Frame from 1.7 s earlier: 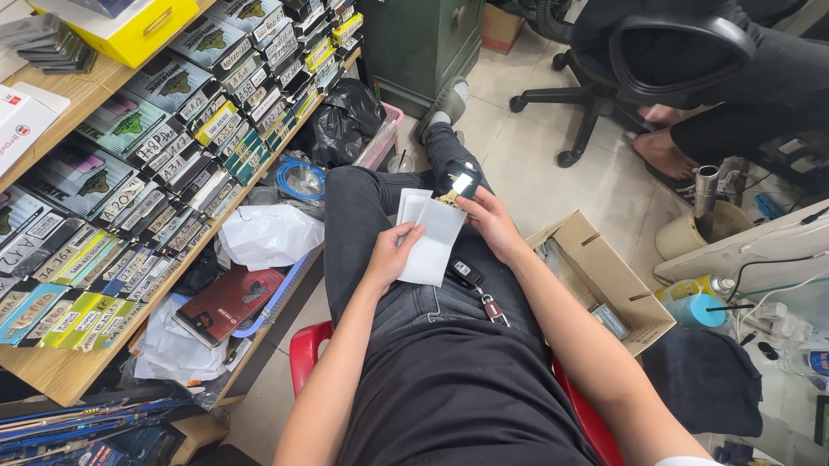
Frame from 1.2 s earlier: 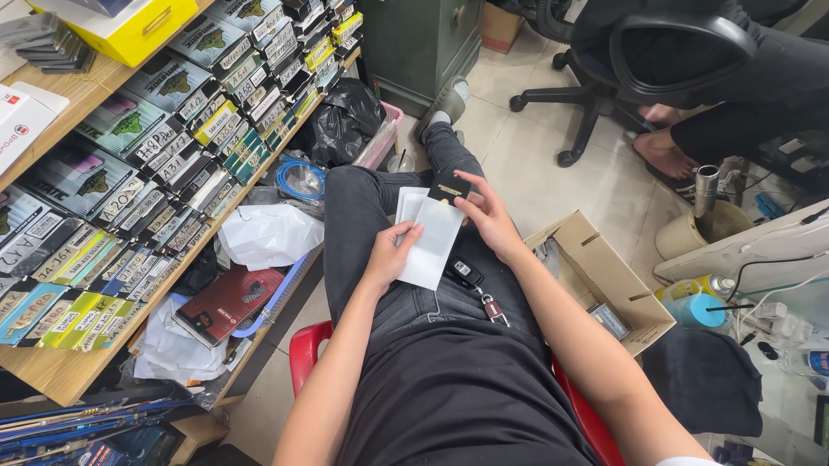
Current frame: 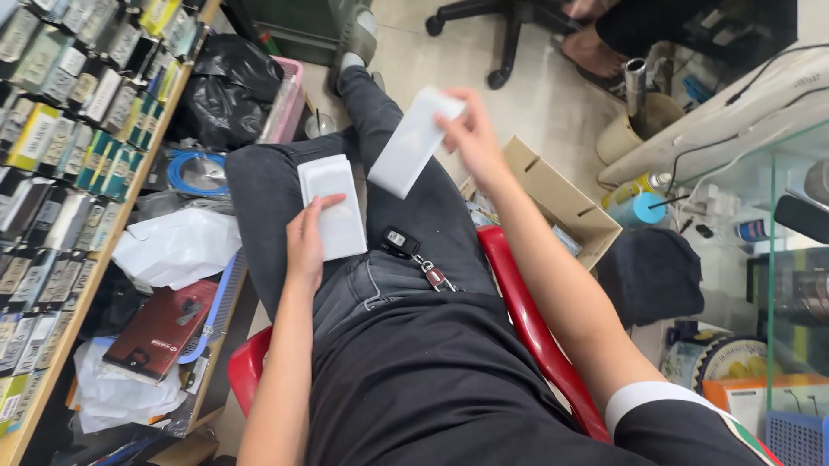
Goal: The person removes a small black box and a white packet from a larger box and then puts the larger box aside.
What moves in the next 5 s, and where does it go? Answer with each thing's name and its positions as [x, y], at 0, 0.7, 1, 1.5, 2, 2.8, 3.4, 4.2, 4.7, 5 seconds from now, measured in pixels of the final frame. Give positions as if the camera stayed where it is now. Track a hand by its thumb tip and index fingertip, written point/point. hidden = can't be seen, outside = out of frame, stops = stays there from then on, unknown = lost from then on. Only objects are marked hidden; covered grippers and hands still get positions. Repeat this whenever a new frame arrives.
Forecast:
white paper sleeve: [414, 141] [502, 216] [491, 227] [482, 217] hidden hidden hidden hidden hidden hidden
stack of white paper sleeves: [332, 208] [336, 207] [338, 207] [336, 207] [338, 204] [325, 190] stops
white paper sleeve: [334, 211] [338, 209] [340, 209] [338, 210] [341, 206] [356, 206] [356, 210] [358, 214] [359, 210] [354, 205]
left hand: [317, 199]/[343, 195] [322, 198]/[348, 194] [324, 198]/[350, 195] [322, 198]/[344, 190] [336, 206]/[342, 186] [353, 203]/[349, 192] [351, 203]/[347, 194] [364, 212]/[361, 200] [360, 210]/[361, 205] [352, 204]/[355, 201]
right hand: [439, 116]/[441, 95] [511, 217]/[513, 214] [492, 241]/[496, 231] [499, 201]/[500, 196] [362, 156]/[358, 146] [363, 164]/[357, 152] [357, 152]/[345, 155] [363, 167]/[360, 175] [389, 132]/[387, 139] [374, 145]/[378, 153]

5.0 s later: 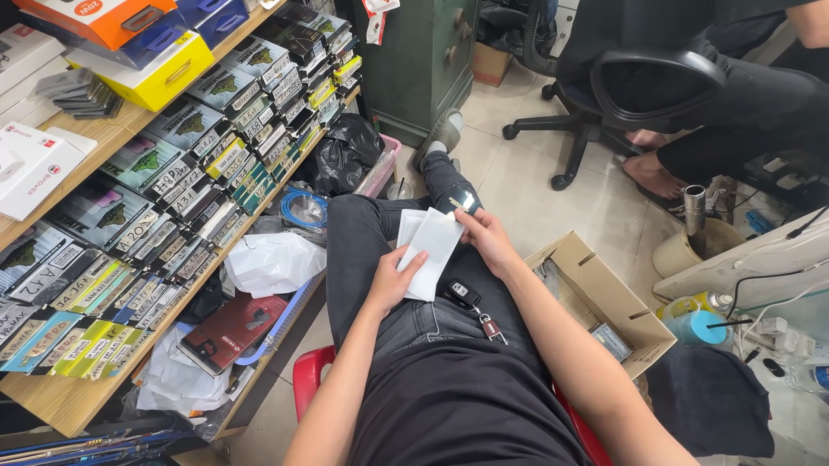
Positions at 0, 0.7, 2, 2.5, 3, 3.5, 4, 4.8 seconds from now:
stack of white paper sleeves: [409, 233] [412, 261] stops
white paper sleeve: [431, 254] [409, 239] [408, 240] [408, 236] [407, 237] [409, 236] [398, 231] [401, 234]
black screen protector with gold print: [453, 212] [446, 219] [437, 228] [438, 223] [436, 223] [438, 223] [430, 216] [430, 219]
left hand: [431, 252]/[431, 252] [419, 246]/[423, 249] [422, 244]/[427, 256] [419, 245]/[424, 252] [417, 243]/[422, 254] [419, 243]/[423, 256] [408, 237]/[417, 248] [414, 237]/[421, 251]
right hand: [455, 211]/[456, 218] [456, 204]/[458, 215] [442, 217]/[444, 188] [429, 235]/[411, 226] [434, 228]/[428, 205] [441, 221]/[433, 198] [428, 240]/[413, 220] [455, 211]/[446, 191]

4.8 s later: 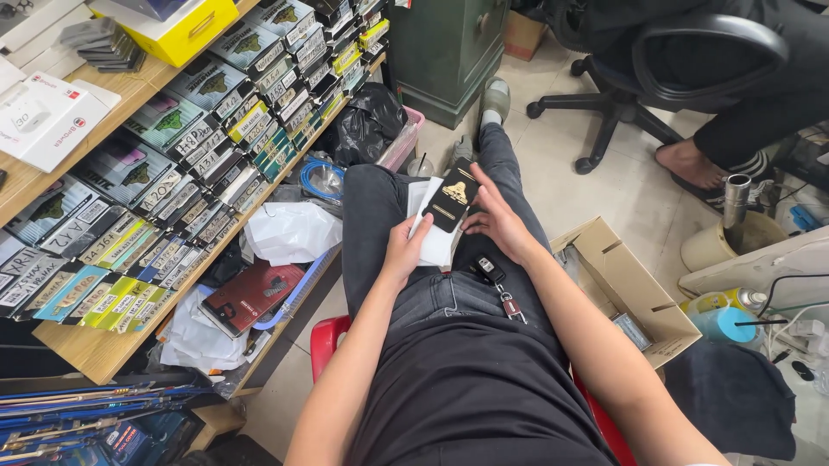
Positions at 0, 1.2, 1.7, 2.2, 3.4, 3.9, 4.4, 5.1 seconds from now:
right hand: [480, 188]/[472, 167] [447, 223]/[434, 201] [471, 193]/[480, 162] [453, 211]/[438, 196] [458, 206]/[448, 182] [473, 189]/[476, 163] [445, 224]/[429, 217] [442, 227]/[426, 201]

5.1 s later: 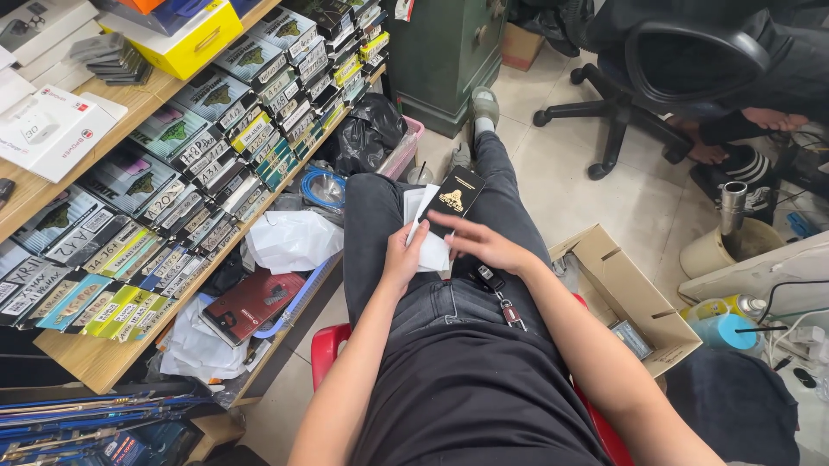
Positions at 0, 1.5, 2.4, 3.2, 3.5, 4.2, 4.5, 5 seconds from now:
left hand: [428, 221]/[436, 231] [446, 228]/[450, 235] [444, 227]/[450, 233] [426, 219]/[436, 228] [427, 219]/[435, 231] [439, 227]/[444, 233] stops
right hand: [442, 238]/[426, 212] [468, 204]/[477, 171] [466, 207]/[476, 173] [444, 247]/[429, 233] [445, 236]/[432, 235] [448, 226]/[446, 190] [445, 233]/[431, 217] [466, 206]/[479, 172]

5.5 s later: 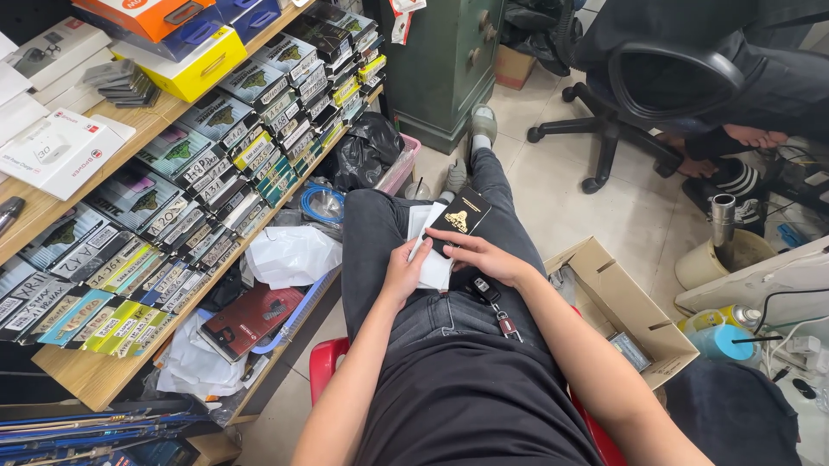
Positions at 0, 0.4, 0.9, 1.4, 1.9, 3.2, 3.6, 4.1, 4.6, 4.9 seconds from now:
black screen protector with gold print: [459, 220] [458, 224] [443, 211] [443, 211] [456, 221] [459, 219] [456, 222] [456, 219] [452, 220] [442, 211]
left hand: [435, 239]/[441, 244] [439, 240]/[444, 249] [420, 231]/[430, 239] [422, 231]/[430, 241] [434, 238]/[440, 248] [434, 239]/[439, 247] [437, 239]/[443, 244] [430, 237]/[437, 246] [431, 235]/[439, 243] [418, 232]/[428, 239]
right hand: [442, 250]/[429, 230] [460, 218]/[473, 184] [440, 253]/[423, 239] [459, 223]/[444, 212] [442, 241]/[437, 207] [443, 247]/[429, 228] [456, 223]/[471, 184] [442, 247]/[430, 225] [455, 227]/[456, 196] [440, 254]/[425, 233]

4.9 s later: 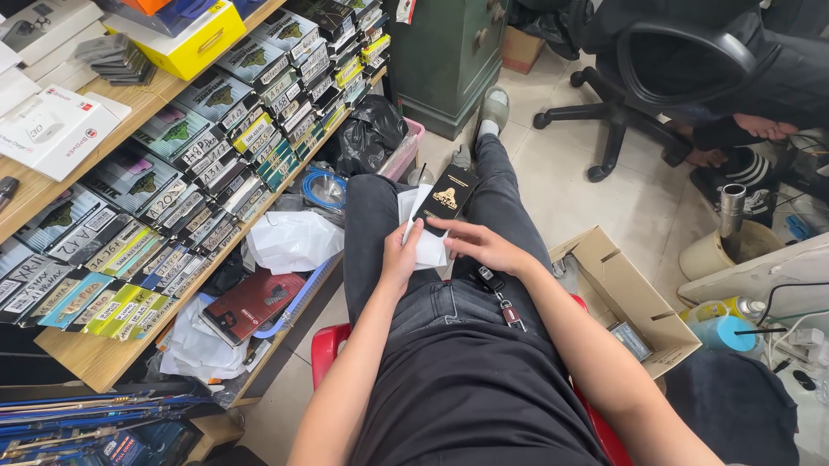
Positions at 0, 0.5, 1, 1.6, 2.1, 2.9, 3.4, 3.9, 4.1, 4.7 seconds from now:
stack of white paper sleeves: [425, 237] [431, 242] [425, 239] [430, 243] [437, 247] [425, 214] stops
white paper sleeve: [414, 214] [422, 217] [416, 213] [422, 217] [437, 222] [444, 248] stops
black screen protector with gold print: [447, 198] [453, 205] [447, 198] [455, 204] [469, 206] [488, 186] [487, 183] [481, 187] [473, 195] [466, 203]
left hand: [422, 219]/[432, 227] [432, 222]/[439, 232] [424, 219]/[434, 228] [435, 221]/[441, 234] [453, 231]/[455, 233] [448, 229]/[447, 236] [451, 230]/[447, 238] [448, 229]/[448, 239] [448, 230]/[449, 234] [449, 231]/[450, 232]
right hand: [444, 242]/[429, 221] [467, 207]/[468, 179] [446, 248]/[430, 227] [476, 198]/[488, 173] [476, 199]/[469, 203] [500, 184]/[495, 189] [498, 184]/[496, 185] [494, 192]/[492, 187] [487, 193]/[481, 188] [478, 200]/[489, 172]

